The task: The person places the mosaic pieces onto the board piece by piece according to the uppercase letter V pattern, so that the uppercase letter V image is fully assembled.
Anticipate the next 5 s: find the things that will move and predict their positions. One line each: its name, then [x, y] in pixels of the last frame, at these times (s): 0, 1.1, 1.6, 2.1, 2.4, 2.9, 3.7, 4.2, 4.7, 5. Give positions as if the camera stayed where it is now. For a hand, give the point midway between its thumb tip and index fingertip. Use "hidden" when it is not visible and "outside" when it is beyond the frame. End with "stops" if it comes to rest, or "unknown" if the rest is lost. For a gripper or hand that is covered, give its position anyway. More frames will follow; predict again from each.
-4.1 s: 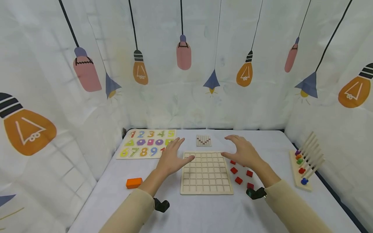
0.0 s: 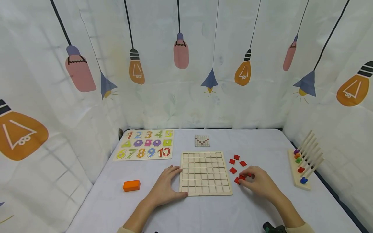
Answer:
red square mosaic tile: [242, 177] [229, 179] [220, 179] [215, 180] [213, 180] [206, 181] stops
right hand: [235, 181] [221, 182] [213, 183] [208, 183] [205, 184] [198, 185] [196, 186] [197, 184] [201, 182] [205, 181]

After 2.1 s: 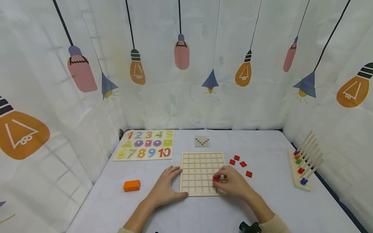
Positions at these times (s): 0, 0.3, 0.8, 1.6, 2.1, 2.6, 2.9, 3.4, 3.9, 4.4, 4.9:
red square mosaic tile: [216, 180] [213, 181] [207, 182] stops
right hand: [208, 184] [205, 185] [199, 185] [197, 186] [197, 184] [201, 182] [205, 182] [212, 181] [218, 180] [226, 180] [230, 181]

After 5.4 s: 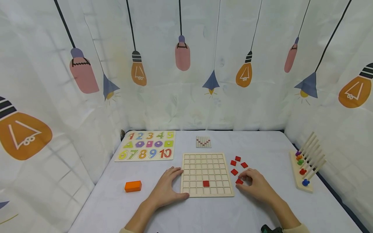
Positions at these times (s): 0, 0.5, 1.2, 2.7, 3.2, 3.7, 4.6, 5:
red square mosaic tile: [239, 182] [240, 181] [240, 178] [225, 174] [220, 175] [215, 174] [206, 176] [201, 176]
right hand: [233, 184] [234, 185] [234, 182] [219, 178] [213, 178] [208, 178] [198, 178] [193, 180]

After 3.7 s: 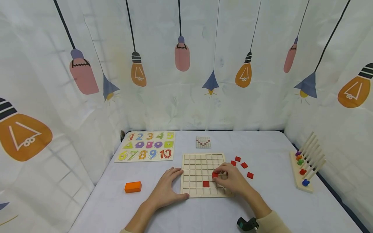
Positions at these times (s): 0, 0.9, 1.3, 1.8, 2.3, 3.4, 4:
red square mosaic tile: [215, 175] [206, 176] [201, 176] stops
right hand: [208, 179] [198, 179] [193, 180] [191, 181] [191, 180] [198, 176] [208, 175]

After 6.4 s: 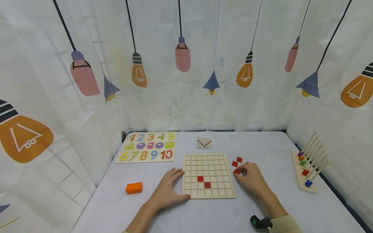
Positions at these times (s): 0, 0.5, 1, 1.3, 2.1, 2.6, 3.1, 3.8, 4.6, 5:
red square mosaic tile: [236, 172] [236, 172] [236, 169] [233, 169] [223, 170] [214, 171] [207, 170] [197, 172] [194, 172] [194, 172]
right hand: [231, 175] [231, 175] [230, 172] [228, 171] [216, 173] [207, 174] [199, 173] [189, 174] stops

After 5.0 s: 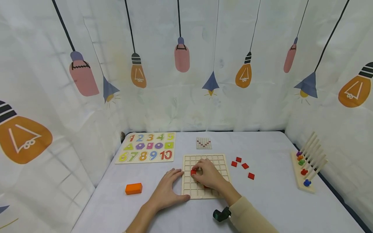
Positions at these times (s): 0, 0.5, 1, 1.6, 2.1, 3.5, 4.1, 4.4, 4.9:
right hand: [186, 175] [186, 176] [190, 173] [202, 174] [212, 173] [238, 177] [245, 178] stops

